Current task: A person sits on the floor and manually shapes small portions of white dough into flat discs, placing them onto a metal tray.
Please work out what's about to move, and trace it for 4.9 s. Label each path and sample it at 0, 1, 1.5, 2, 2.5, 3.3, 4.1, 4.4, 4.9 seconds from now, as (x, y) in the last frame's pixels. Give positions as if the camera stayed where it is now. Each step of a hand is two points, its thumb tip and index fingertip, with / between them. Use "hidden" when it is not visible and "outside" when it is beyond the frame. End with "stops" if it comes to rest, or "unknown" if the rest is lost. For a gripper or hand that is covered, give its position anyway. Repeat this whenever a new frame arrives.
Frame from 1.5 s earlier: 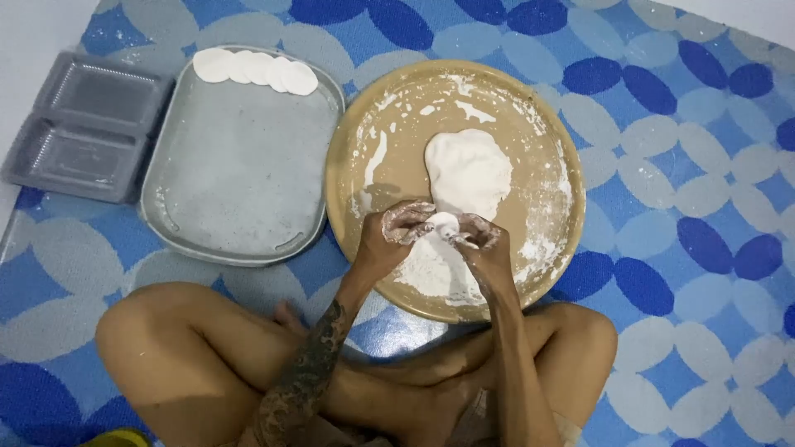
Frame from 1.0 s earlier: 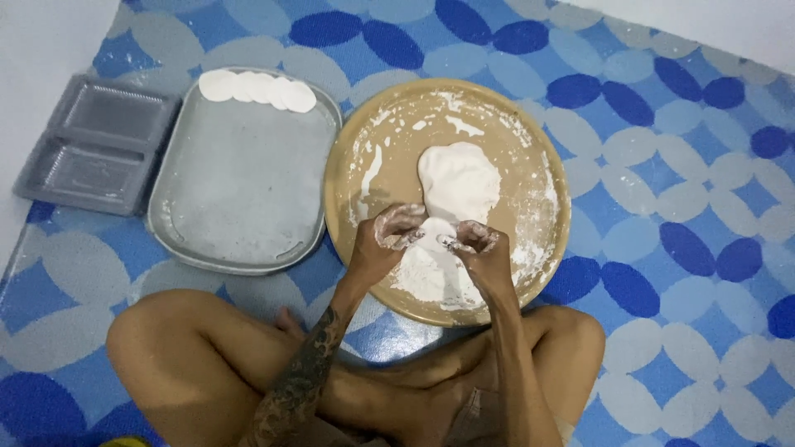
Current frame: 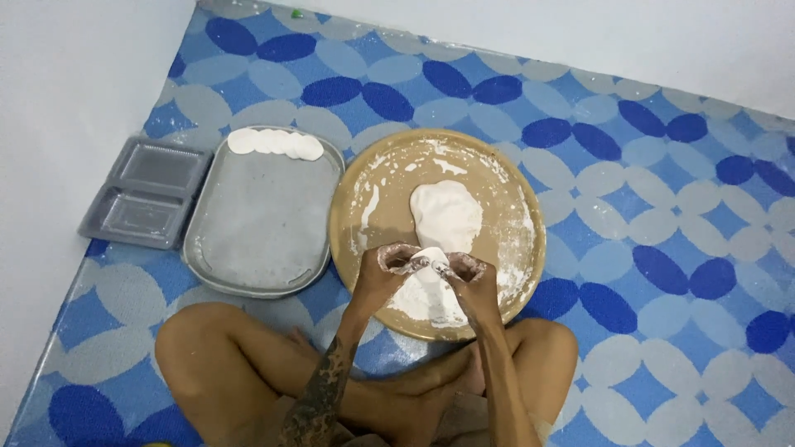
flat white dough disc: (430, 260) (435, 255) (440, 263) (436, 261) (415, 263) (349, 224) (310, 159) (310, 149) (310, 149)
left hand: (421, 267)/(419, 255) (426, 266)/(419, 255) (430, 269)/(428, 260) (425, 271)/(424, 249) (400, 266)/(398, 249) (332, 232)/(329, 220) (289, 155)/(291, 152) (284, 146)/(283, 139) (361, 210)/(356, 197)
right hand: (443, 277)/(444, 263) (449, 265)/(455, 254) (447, 275)/(453, 260) (447, 273)/(454, 261) (420, 267)/(426, 258) (352, 220)/(354, 211) (320, 155)/(322, 151) (321, 150)/(326, 150) (403, 216)/(408, 209)

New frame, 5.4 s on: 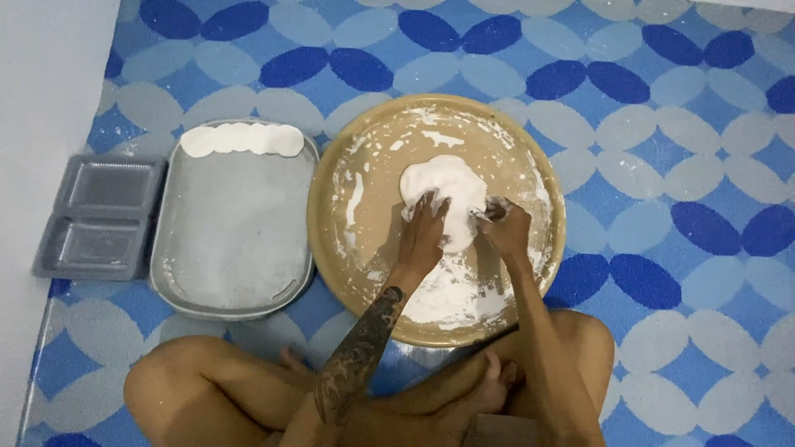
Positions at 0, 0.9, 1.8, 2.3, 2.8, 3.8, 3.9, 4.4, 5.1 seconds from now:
small white dough piece: hidden (487, 200) (480, 202) (484, 208) (494, 206) (496, 230) (492, 228) (488, 232) (487, 240)
left hand: (446, 240)/(444, 201) (444, 234)/(447, 203) (381, 260)/(373, 237) stops
right hand: (477, 217)/(487, 208) (480, 211)/(487, 203) (477, 214)/(489, 206) (490, 219)/(491, 213) (497, 208)/(503, 203) (497, 234)/(500, 232) (494, 235)/(498, 229) (502, 230)/(504, 234) (480, 246)/(492, 237)

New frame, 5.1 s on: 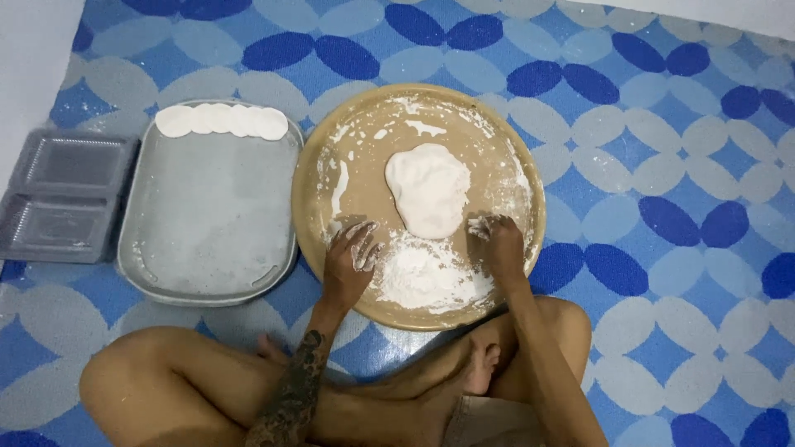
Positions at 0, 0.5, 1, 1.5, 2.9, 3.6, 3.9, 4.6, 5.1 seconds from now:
small white dough piece: (478, 227) (480, 223) (475, 225) (475, 232) (476, 230) (441, 233) (384, 231) stops
left hand: (379, 247)/(374, 226) (380, 246)/(375, 226) (377, 245)/(372, 225) (381, 246)/(375, 226) (382, 246)/(374, 227) (359, 233)/(349, 211) (347, 231)/(334, 210) (351, 233)/(337, 212) (358, 222)/(345, 200)
right hand: (472, 233)/(483, 225) (477, 224)/(483, 220) (480, 233)/(477, 228) (475, 242)/(478, 233) (473, 240)/(480, 231) (438, 248)/(445, 231) (391, 235)/(384, 230) (382, 250)/(381, 230) (393, 233)/(387, 231)

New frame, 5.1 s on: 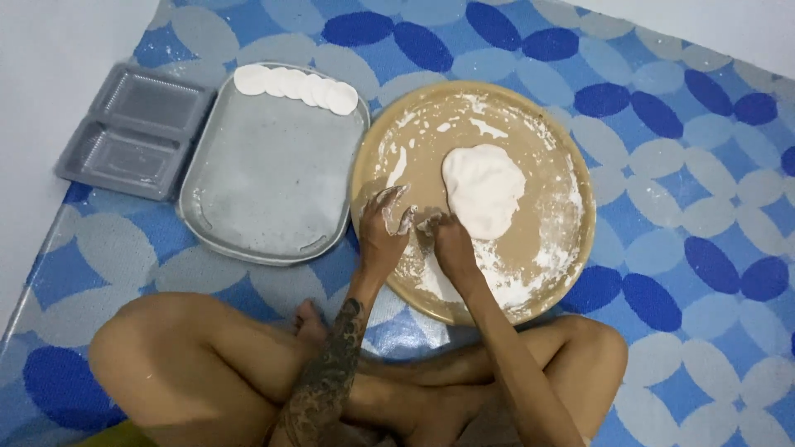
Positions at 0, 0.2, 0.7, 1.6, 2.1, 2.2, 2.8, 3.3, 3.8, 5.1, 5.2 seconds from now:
left hand: (413, 211)/(405, 187) (402, 216)/(396, 196) (395, 219)/(386, 199) (394, 217)/(384, 199) (400, 219)/(392, 198) (400, 222)/(394, 201) (398, 223)/(394, 203) (399, 223)/(398, 206) (419, 243)/(412, 201) (406, 260)/(414, 240) (400, 255)/(405, 238)
right hand: (438, 227)/(431, 225) (431, 216)/(429, 212) (436, 234)/(438, 228) (431, 233)/(440, 221) (441, 236)/(434, 229) (434, 237)/(433, 219) (437, 238)/(430, 229) (420, 238)/(433, 221) (442, 238)/(446, 232) (445, 256)/(447, 245) (443, 255)/(448, 243)

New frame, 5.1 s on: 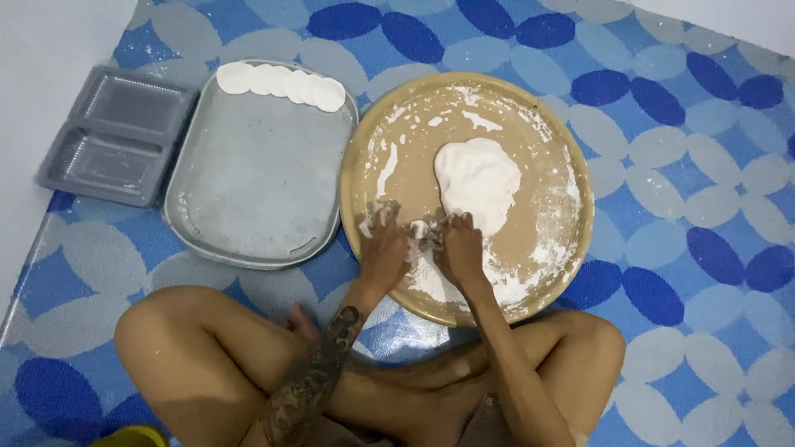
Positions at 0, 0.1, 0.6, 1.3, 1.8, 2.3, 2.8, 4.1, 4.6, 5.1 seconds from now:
small white dough piece: (419, 230) (417, 231) (417, 228) (418, 231) (416, 232) (418, 232) (418, 232) (438, 231) (432, 241) (430, 245)
left hand: (400, 255)/(408, 235) (394, 251)/(399, 233) (400, 237)/(404, 202) (405, 232)/(404, 214) (400, 240)/(411, 221) (400, 249)/(404, 233) (400, 249)/(403, 233) (393, 228)/(391, 216) stops
right hand: (439, 250)/(441, 239) (438, 249)/(443, 237) (443, 241)/(444, 235) (440, 249)/(438, 241) (445, 248)/(447, 241) (435, 255)/(438, 250) (439, 247)/(446, 237) (454, 239)/(451, 227) (446, 252)/(451, 240) (459, 247)/(451, 243)

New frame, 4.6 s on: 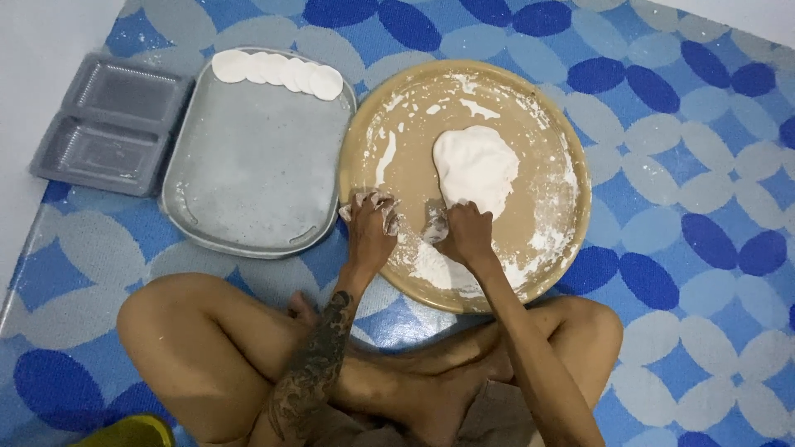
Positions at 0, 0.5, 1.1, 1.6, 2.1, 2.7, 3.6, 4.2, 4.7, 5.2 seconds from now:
left hand: (393, 219)/(394, 207) (393, 221)/(393, 207) (405, 235)/(404, 218) (417, 250)/(414, 221) (409, 253)/(416, 223) (414, 236)/(422, 223) (422, 227)/(426, 231) (428, 242)/(430, 220) (408, 229)/(412, 208) (407, 226)/(410, 209)
right hand: (446, 242)/(451, 230) (459, 236)/(451, 233) (450, 241)/(453, 234) (435, 246)/(452, 237) (434, 246)/(442, 235) (440, 239)/(450, 230) (445, 241)/(458, 224) (456, 243)/(459, 232) (447, 226)/(452, 228) (457, 242)/(451, 225)

